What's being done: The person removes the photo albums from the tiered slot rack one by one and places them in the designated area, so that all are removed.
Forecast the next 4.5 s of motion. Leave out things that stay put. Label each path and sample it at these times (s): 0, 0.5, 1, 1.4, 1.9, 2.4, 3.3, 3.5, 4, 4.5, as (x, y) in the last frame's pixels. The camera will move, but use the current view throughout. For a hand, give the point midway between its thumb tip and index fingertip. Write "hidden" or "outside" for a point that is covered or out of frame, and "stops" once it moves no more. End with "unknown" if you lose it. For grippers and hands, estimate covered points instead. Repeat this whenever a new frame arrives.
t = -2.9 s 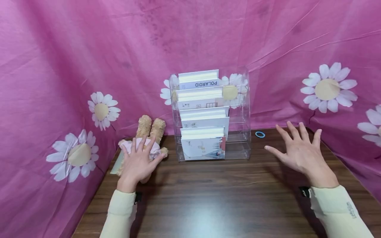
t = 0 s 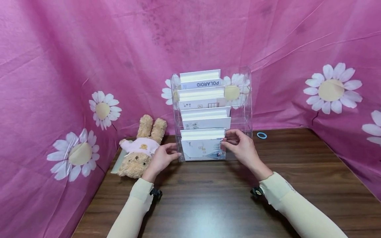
white photo album with blue and pink illustration: (204, 145) (203, 146) (203, 146) (203, 146) (205, 144) (207, 142) (218, 145) (222, 146) (236, 150) (253, 149)
right hand: (228, 139) (228, 139) (228, 139) (228, 139) (230, 138) (233, 136) (244, 138) (249, 140) (266, 144) (287, 144)

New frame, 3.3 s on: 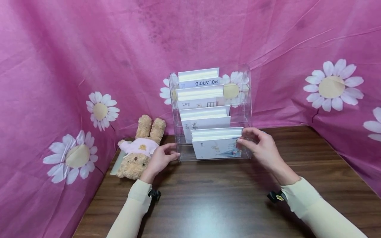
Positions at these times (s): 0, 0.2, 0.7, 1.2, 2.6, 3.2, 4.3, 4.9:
white photo album with blue and pink illustration: (217, 144) (222, 145) (236, 149) (253, 148) (305, 147) (306, 148) hidden (302, 149)
right hand: (244, 137) (249, 139) (267, 143) (288, 143) (345, 142) (346, 141) unknown

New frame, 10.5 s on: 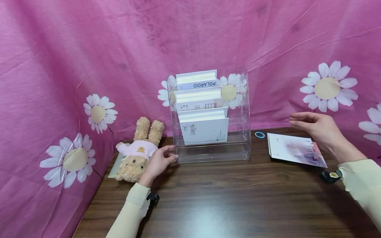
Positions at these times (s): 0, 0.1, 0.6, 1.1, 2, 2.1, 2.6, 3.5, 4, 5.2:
right hand: (294, 119) (290, 119) (275, 119) (255, 119) (236, 118) (235, 118) (232, 118) stops

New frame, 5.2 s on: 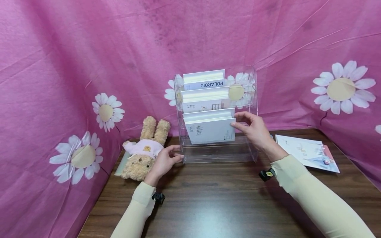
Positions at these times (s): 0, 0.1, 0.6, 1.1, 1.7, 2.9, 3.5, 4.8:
white photo album with black Chinese lettering: (210, 128) (211, 127) (213, 125) (212, 127) (214, 139) (216, 161) (213, 175) (213, 184)
right hand: (237, 120) (237, 120) (241, 117) (241, 120) (243, 131) (244, 154) (241, 166) (241, 174)

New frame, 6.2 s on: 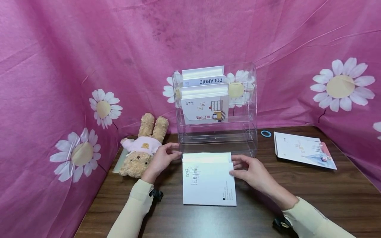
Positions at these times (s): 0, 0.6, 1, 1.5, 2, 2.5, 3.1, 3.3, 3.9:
right hand: (234, 167) (234, 170) (232, 170) (232, 170) (232, 170) (233, 171) (231, 170) (231, 168) (231, 154)

